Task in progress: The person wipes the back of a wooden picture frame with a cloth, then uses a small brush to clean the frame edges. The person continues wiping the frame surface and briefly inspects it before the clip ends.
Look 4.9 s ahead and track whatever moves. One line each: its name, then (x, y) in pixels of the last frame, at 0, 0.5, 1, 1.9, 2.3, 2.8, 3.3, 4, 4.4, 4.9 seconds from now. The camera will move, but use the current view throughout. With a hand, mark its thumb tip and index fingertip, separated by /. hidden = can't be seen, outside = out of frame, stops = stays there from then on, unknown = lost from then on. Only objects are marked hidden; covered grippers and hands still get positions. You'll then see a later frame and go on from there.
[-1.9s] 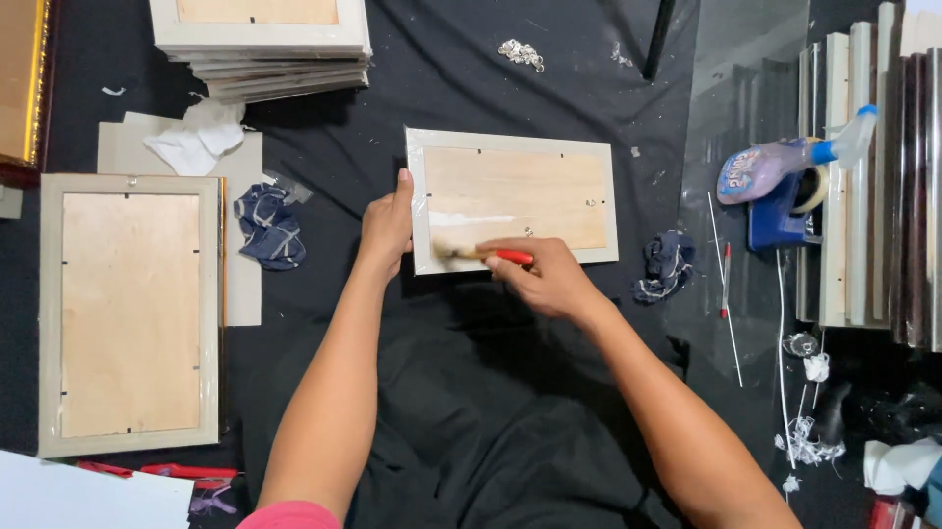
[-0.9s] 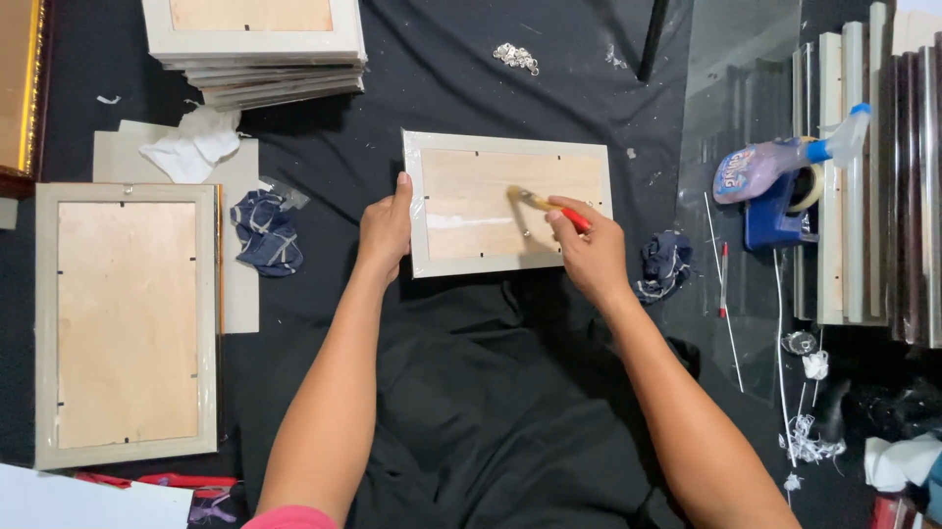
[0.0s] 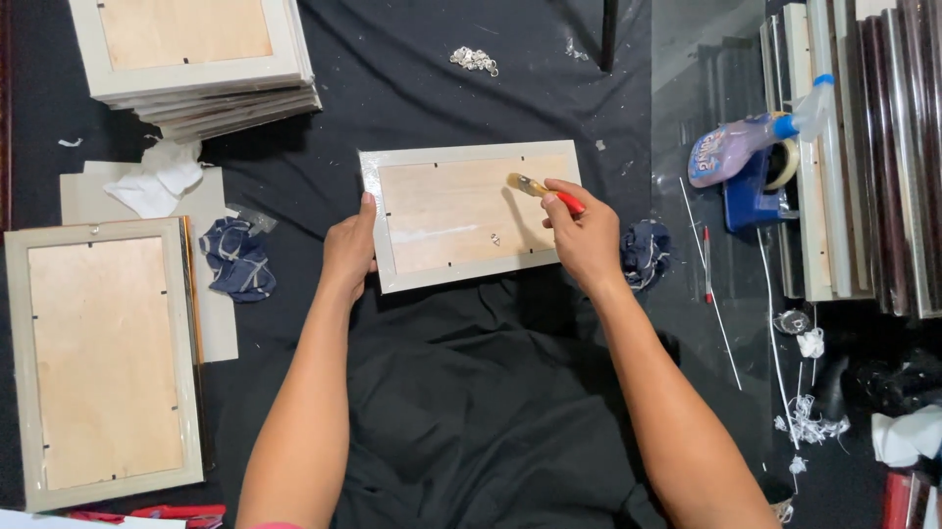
small brush with red-tipped handle: (546, 193) (542, 196) (542, 198) (571, 186) (538, 204) (497, 211) (491, 230) (428, 220) (392, 192) (561, 214)
right hand: (551, 197)/(548, 180) (544, 201)/(542, 185) (543, 202)/(540, 186) (574, 191)/(573, 179) (537, 210)/(534, 198) (509, 218)/(501, 201) (502, 237)/(495, 221) (452, 222)/(442, 210) (423, 188)/(416, 176) (584, 213)/(578, 186)

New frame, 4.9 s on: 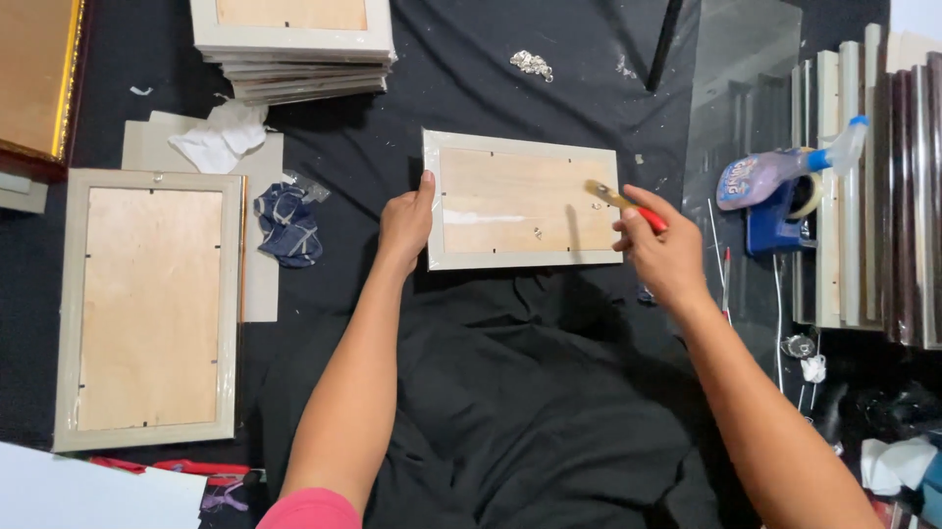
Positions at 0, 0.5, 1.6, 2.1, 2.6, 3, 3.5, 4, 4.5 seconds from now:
small brush with red-tipped handle: (626, 206) (605, 301) (607, 291) stops
dark blue cloth with white stitching: (648, 294) (648, 294) (592, 224) (590, 218) (564, 230) (537, 248) (517, 267) (470, 255) (476, 180)
left hand: (426, 176)/(436, 208) (446, 175)/(433, 201) (438, 180)/(434, 194) (449, 175)/(436, 189) (444, 175)/(431, 187) (443, 176)/(425, 189) (438, 180)/(426, 193) (420, 170)/(431, 195) (435, 190)/(428, 200)
right hand: (630, 214)/(627, 189) (583, 294)/(601, 283) (613, 226)/(615, 200) (590, 239)/(588, 217) (566, 246)/(562, 229) (538, 263)/(532, 250) (522, 277)/(519, 263) (467, 279)/(460, 253) (484, 201)/(484, 173)

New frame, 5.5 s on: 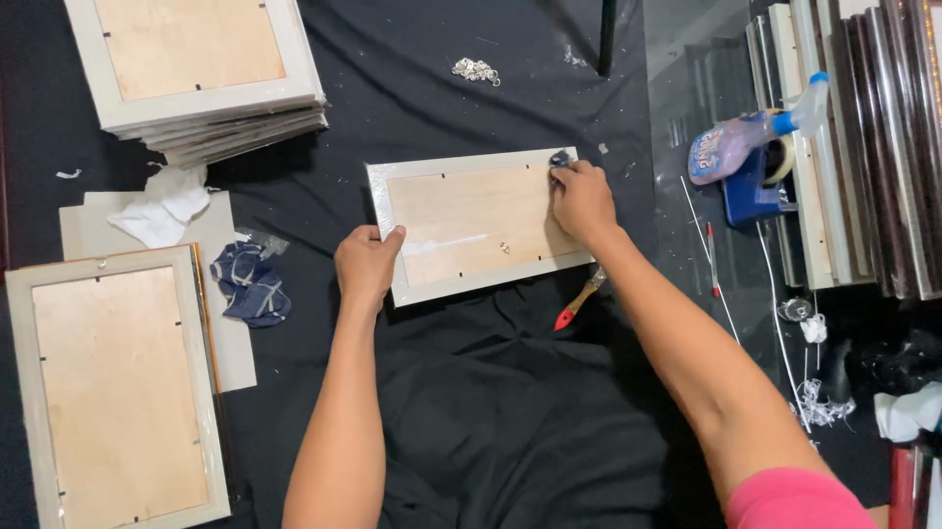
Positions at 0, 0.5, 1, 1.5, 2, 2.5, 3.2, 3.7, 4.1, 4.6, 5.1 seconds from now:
dark blue cloth with white stitching: (561, 163) (675, 235) (678, 243) stops
gray cardboard sheet: hidden hidden hidden hidden hidden (470, 279) (453, 283) (442, 282) hidden hidden hidden
left hand: (398, 233)/(382, 238) (393, 223)/(385, 230) (370, 219)/(369, 230) (380, 220)/(380, 233) (386, 220)/(384, 235) (395, 214)/(384, 229) (398, 212)/(387, 228) (398, 214)/(391, 227) (396, 214)/(393, 221) (394, 217)/(387, 224) (404, 224)/(393, 228)
right hand: (559, 185)/(553, 174) (607, 245)/(614, 223) (576, 294)/(574, 301) (538, 254)/(570, 240) (568, 228)/(571, 225) (579, 226)/(576, 224) (581, 222)/(575, 219) (603, 203)/(585, 212) (590, 213)/(582, 218) (591, 205)/(586, 209) (589, 198)/(583, 201)

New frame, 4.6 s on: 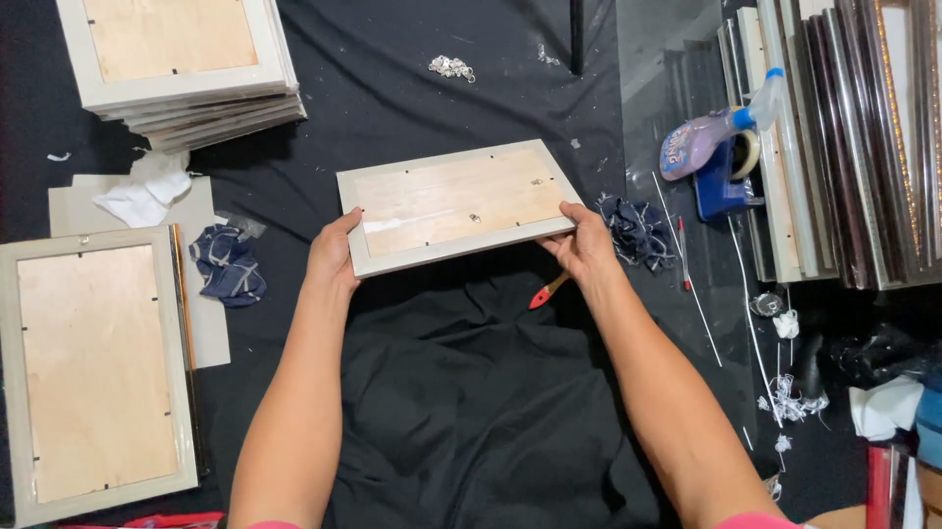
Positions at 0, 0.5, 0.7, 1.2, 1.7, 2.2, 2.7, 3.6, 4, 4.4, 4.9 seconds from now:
light gray picture frame with wooden backing: (461, 206) (468, 204) (472, 204) (490, 229) (453, 241) (450, 240) (448, 221) (442, 220) stops
left hand: (368, 206)/(365, 215) (379, 214)/(371, 220) (384, 216)/(375, 220) (328, 186)/(402, 216) (403, 212)/(408, 199) (396, 208)/(404, 210) (391, 206)/(393, 195) stops
right hand: (561, 201)/(560, 206) (557, 192)/(555, 197) (523, 205)/(521, 203) (564, 190)/(548, 169) (494, 225)/(486, 221) (486, 226)/(484, 234) (484, 215)/(483, 220) (478, 230)/(480, 229) stops

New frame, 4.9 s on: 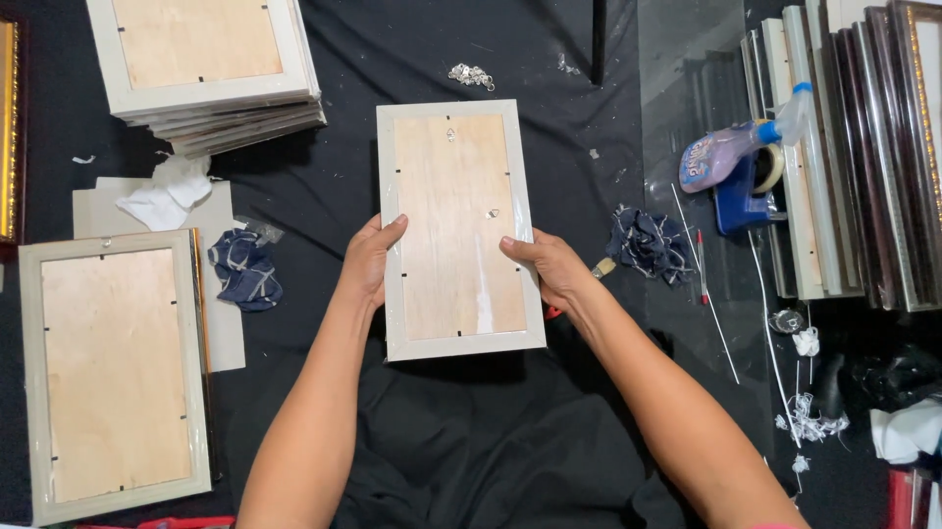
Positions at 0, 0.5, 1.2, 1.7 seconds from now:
right hand: (496, 242)/(497, 234) (499, 244)/(500, 222) (499, 244)/(501, 217) (506, 241)/(505, 214)

